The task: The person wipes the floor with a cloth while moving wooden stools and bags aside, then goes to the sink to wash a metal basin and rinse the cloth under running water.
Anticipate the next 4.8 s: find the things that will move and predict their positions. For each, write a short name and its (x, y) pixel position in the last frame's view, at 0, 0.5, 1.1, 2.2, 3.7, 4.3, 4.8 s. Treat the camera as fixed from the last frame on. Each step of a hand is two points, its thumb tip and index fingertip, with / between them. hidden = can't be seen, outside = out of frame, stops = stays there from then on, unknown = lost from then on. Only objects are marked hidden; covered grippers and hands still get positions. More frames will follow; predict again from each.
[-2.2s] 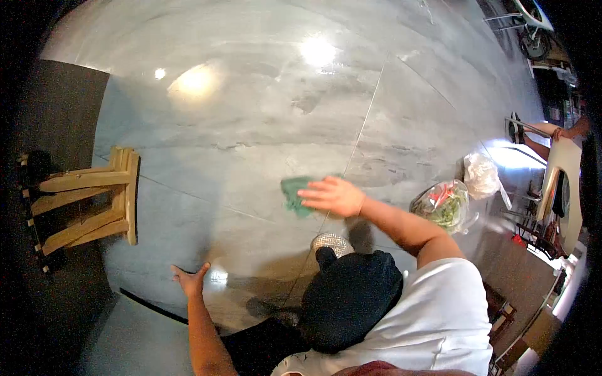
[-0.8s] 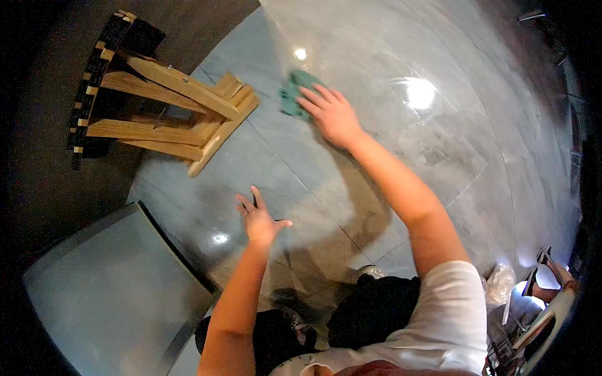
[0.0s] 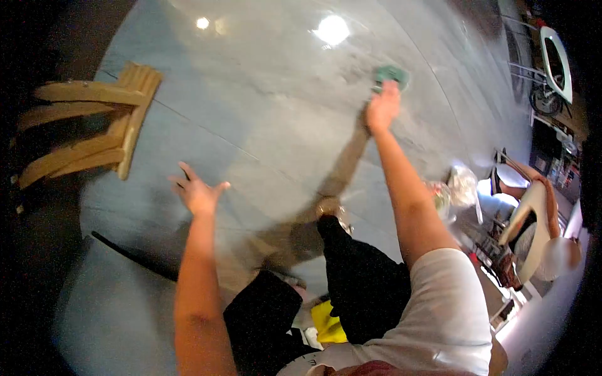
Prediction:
green cleaning cloth: (389, 78) (425, 248) (543, 218) hidden hidden hidden hidden
left hand: (225, 186)/(179, 163) (252, 331)/(241, 322) outside unknown
right hand: (375, 96)/(384, 83) (427, 261)/(425, 251) (535, 230)/(539, 206) unknown

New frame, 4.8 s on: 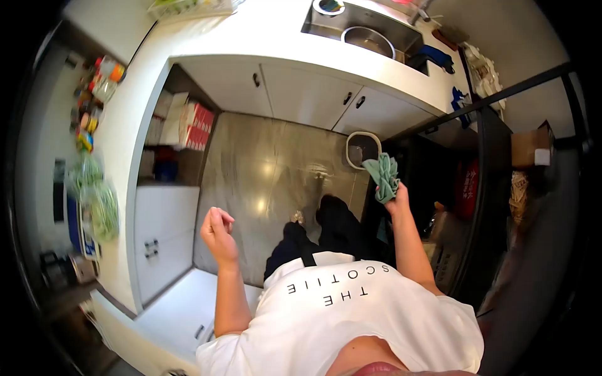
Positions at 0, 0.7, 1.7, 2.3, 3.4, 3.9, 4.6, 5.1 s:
green cleaning cloth: (383, 176) (421, 49) (402, 54) hidden (399, 53) stops
round metal basin: (368, 43) (368, 43) (367, 51) (383, 53) (370, 24) (380, 32) (366, 28) (379, 35)
left hand: (212, 209)/(228, 224) (311, 33)/(312, 44) (348, 59)/(347, 62) (374, 32)/(378, 16) (357, 34)/(355, 37) (367, 34)/(367, 38) (352, 34)/(349, 33) (363, 38)/(362, 42)
right hand: (394, 178)/(385, 174) (428, 54)/(422, 53) (406, 62)/(402, 67) (388, 82)/(383, 81) (430, 16)/(433, 13) (357, 32)/(363, 29) (377, 47)/(376, 44) (402, 45)/(404, 49)

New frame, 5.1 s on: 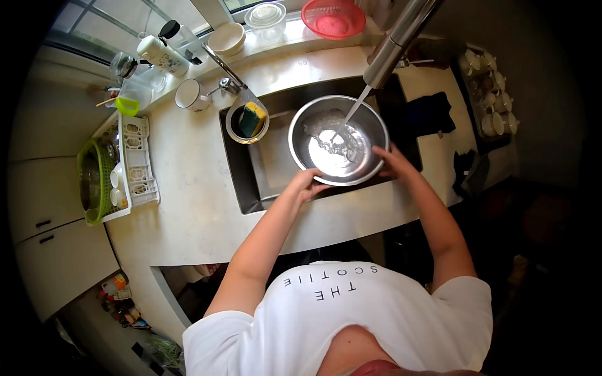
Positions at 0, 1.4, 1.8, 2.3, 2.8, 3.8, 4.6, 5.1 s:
green cleaning cloth: (374, 133) (374, 133) (374, 133) (374, 133) (374, 133) hidden (334, 139) (327, 134)
round metal basin: (339, 141) (380, 130) (314, 133) (310, 131) (290, 163) (77, 183) (82, 179) (82, 179)
left hand: (320, 172)/(321, 169) (332, 129)/(314, 122) (303, 173)/(297, 160) (272, 187)/(253, 158) (242, 211)/(237, 201) (75, 193)/(81, 190) (282, 182)/(284, 174) (302, 167)/(304, 160)
right hand: (378, 147)/(381, 141) (396, 173)/(403, 156) (357, 149)/(360, 144) (333, 114)/(325, 117) (334, 115)/(328, 119) (353, 126)/(347, 126) (337, 140)/(337, 131) (438, 115)/(448, 109)

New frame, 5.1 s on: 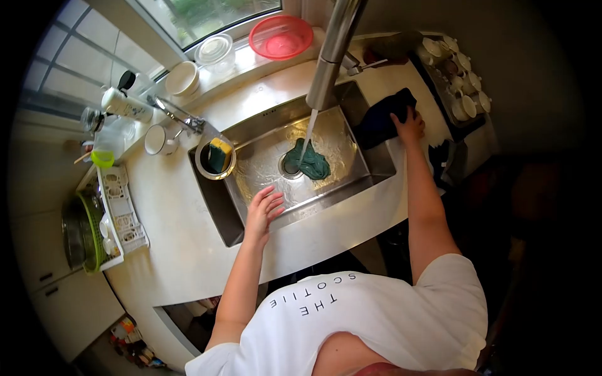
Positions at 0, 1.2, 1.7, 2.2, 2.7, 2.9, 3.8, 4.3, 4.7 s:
dark blue cloth: (387, 118) (304, 161) (280, 169) (296, 166) (302, 170) (304, 171) (290, 171) (294, 161) (290, 170)
left hand: (271, 196)/(273, 187) (287, 153)/(296, 149) (270, 165)/(279, 161) (281, 162)/(281, 160) (285, 179)/(277, 171) (291, 177)/(286, 174) (271, 169)/(272, 155) (286, 161)/(295, 160) (284, 158)/(294, 156)
right hand: (403, 113)/(412, 105) (298, 144)/(302, 139) (264, 173)/(274, 168) (286, 145)/(286, 146) (304, 145)/(311, 137) (295, 157)/(303, 139) (305, 146)/(304, 144) (280, 161)/(288, 158) (277, 169)/(281, 168)

